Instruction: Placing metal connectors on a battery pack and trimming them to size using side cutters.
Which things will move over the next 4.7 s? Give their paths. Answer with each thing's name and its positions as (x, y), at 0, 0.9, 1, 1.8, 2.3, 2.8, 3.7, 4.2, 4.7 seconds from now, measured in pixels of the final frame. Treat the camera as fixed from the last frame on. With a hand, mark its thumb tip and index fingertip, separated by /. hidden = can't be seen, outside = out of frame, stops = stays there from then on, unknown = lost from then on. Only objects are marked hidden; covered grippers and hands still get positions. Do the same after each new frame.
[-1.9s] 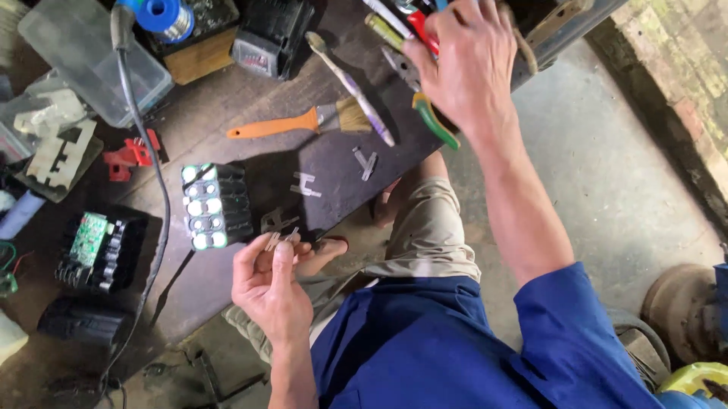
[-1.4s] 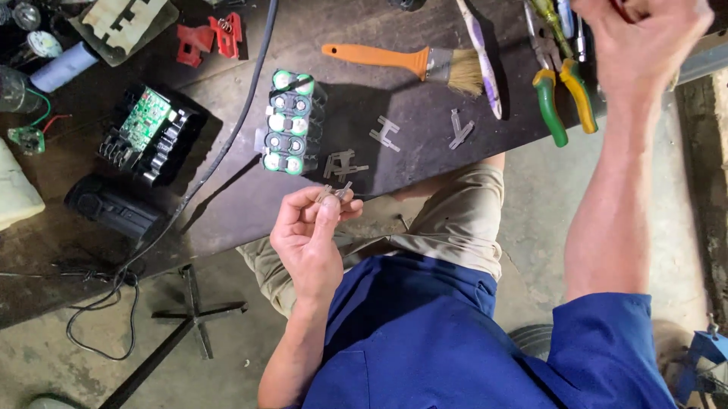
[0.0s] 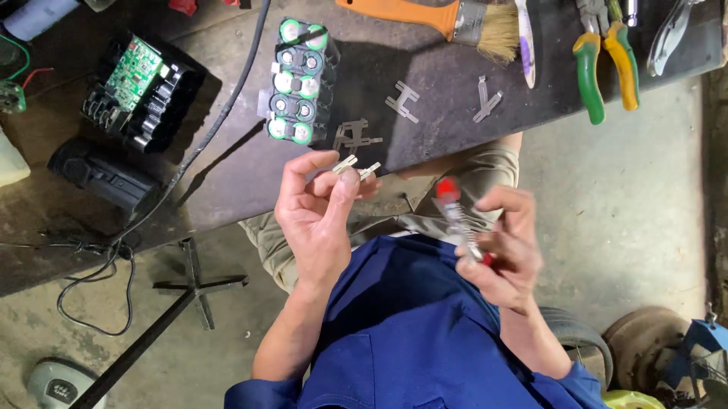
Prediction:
red-handled snips: (464, 233) (398, 201) (402, 201) (412, 209) (411, 207) (409, 203) (405, 201) (427, 202) (449, 197)
H-shaped metal connector: (356, 169) (380, 148) (386, 150) (394, 159) (395, 156) (399, 151) (397, 146) (385, 155) (430, 131)
left hand: (353, 177)/(339, 158) (374, 157)/(361, 137) (376, 159)/(367, 138) (385, 162)/(374, 141) (390, 161)/(377, 139) (391, 157)/(380, 136) (390, 153)/(383, 131) (375, 158)/(378, 144) (392, 161)/(421, 78)
right hand: (465, 266)/(464, 250) (383, 235)/(389, 183) (387, 235)/(394, 181) (395, 239)/(404, 177) (393, 236)/(402, 178) (394, 234)/(401, 178) (391, 229)/(400, 177) (404, 234)/(413, 175) (424, 231)/(441, 169)

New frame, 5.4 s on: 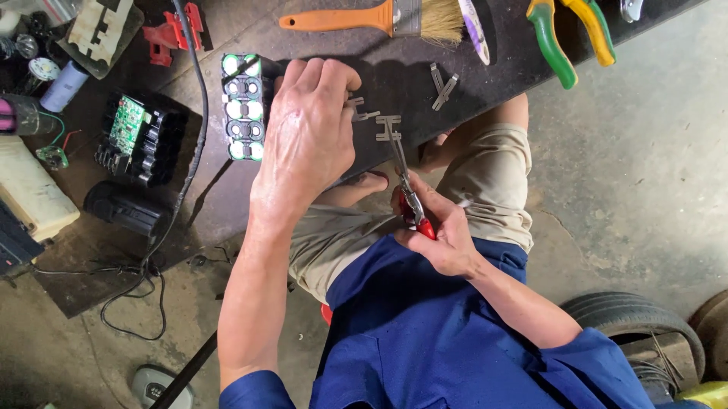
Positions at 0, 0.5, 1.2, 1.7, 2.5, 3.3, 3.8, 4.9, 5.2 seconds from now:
red-handled snips: (411, 199) (407, 196) (402, 196) (402, 198) (401, 195) (399, 190) (414, 193) (394, 205) (393, 204)
H-shaped metal connector: (355, 109) (366, 135) (374, 143) (374, 146) (375, 143) (370, 139) (353, 101) stops
left hand: (335, 108)/(349, 90) (360, 135)/(362, 125) (366, 149)/(359, 136) (366, 153)/(357, 134) (367, 151)/(357, 131) (370, 147)/(361, 128) (338, 115)/(340, 86) (329, 157)/(330, 134) (331, 157)/(327, 124)
right hand: (398, 235)/(399, 169) (393, 230)/(394, 166) (390, 230)/(392, 168) (389, 232)/(390, 174) (388, 227)/(389, 172) (387, 220)/(388, 171) (401, 232)/(392, 179) (383, 240)/(378, 188) (382, 235)/(378, 184)

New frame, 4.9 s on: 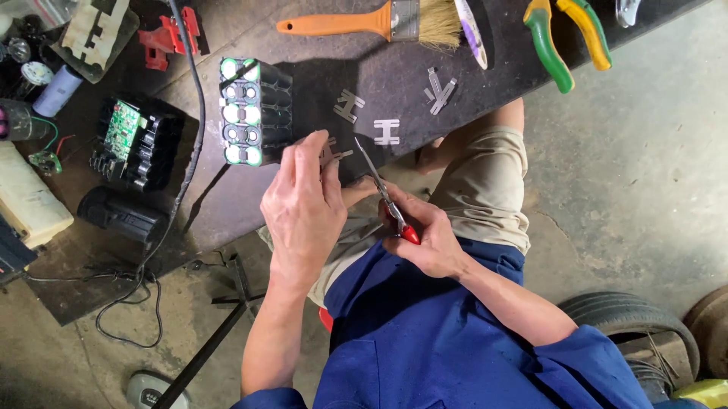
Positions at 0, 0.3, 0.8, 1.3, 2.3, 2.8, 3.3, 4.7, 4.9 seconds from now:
red-handled snips: (392, 208) (392, 207) (393, 207) (394, 205) (393, 206) (395, 205) (395, 204) (412, 203) (402, 210)
H-shaped metal connector: (333, 151) (334, 148) (338, 151) (344, 143) (366, 157) (368, 156) (368, 153) (341, 139) (341, 139)
left hand: (328, 161)/(328, 138) (329, 160)/(325, 127) (337, 154)/(332, 138) (338, 146)/(346, 129) (359, 165)/(354, 144) (358, 163)/(357, 144) (358, 159)/(358, 140) (305, 178)/(298, 162) (319, 180)/(318, 161)
right hand: (381, 243)/(376, 191) (381, 238)/(376, 187) (381, 238)/(378, 187) (382, 239)/(378, 185) (377, 237)/(375, 185) (381, 237)/(379, 183) (381, 235)/(378, 182) (395, 236)/(409, 220) (388, 245)/(387, 209)

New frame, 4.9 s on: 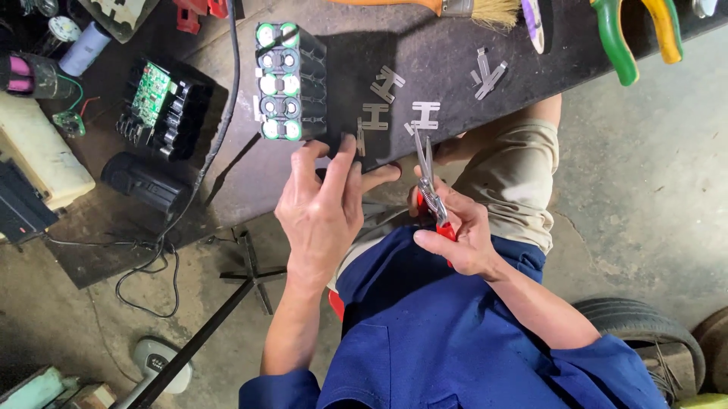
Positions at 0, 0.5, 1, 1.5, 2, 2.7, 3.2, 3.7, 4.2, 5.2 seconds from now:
red-handled snips: (432, 199) (417, 205) (410, 206) (412, 200) (412, 197) (414, 194) (412, 192) (430, 202) (635, 171) (658, 268)
H-shaped metal connector: (355, 142) (353, 171) (380, 169) (391, 168) (392, 164) (393, 159) (391, 156) (362, 144) (362, 129) (362, 129)
left hand: (351, 161)/(352, 140) (352, 178)/(354, 172) (374, 177)/(369, 159) (383, 175)/(379, 158) (383, 170)/(380, 156) (382, 163)/(380, 148) (381, 160)/(378, 146) (350, 149)/(348, 134) (384, 165)/(387, 154) (573, 272)/(571, 252)
right hand: (415, 234)/(416, 197) (404, 238)/(403, 184) (396, 236)/(393, 181) (396, 232)/(398, 175) (395, 228)/(397, 169) (400, 226)/(401, 171) (396, 225)/(397, 172) (413, 239)/(417, 188) (578, 226)/(554, 152) (630, 288)/(643, 250)

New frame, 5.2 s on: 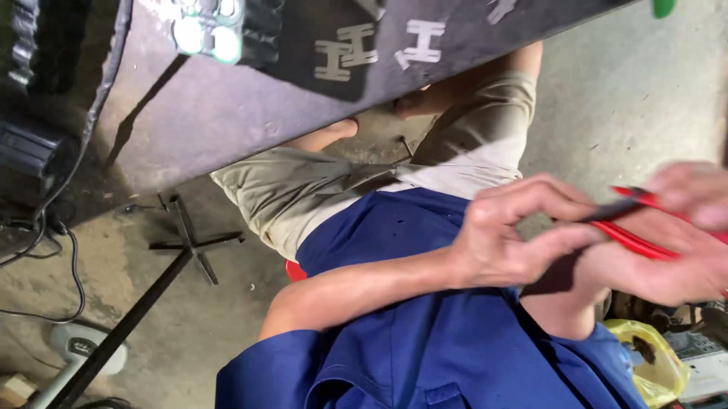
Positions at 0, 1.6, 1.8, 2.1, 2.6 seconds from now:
red-handled snips: (660, 225) outside outside outside hidden
left hand: (597, 236)/(593, 214) outside outside outside (421, 167)/(436, 135)
right hand: (619, 245)/(634, 206) outside unknown

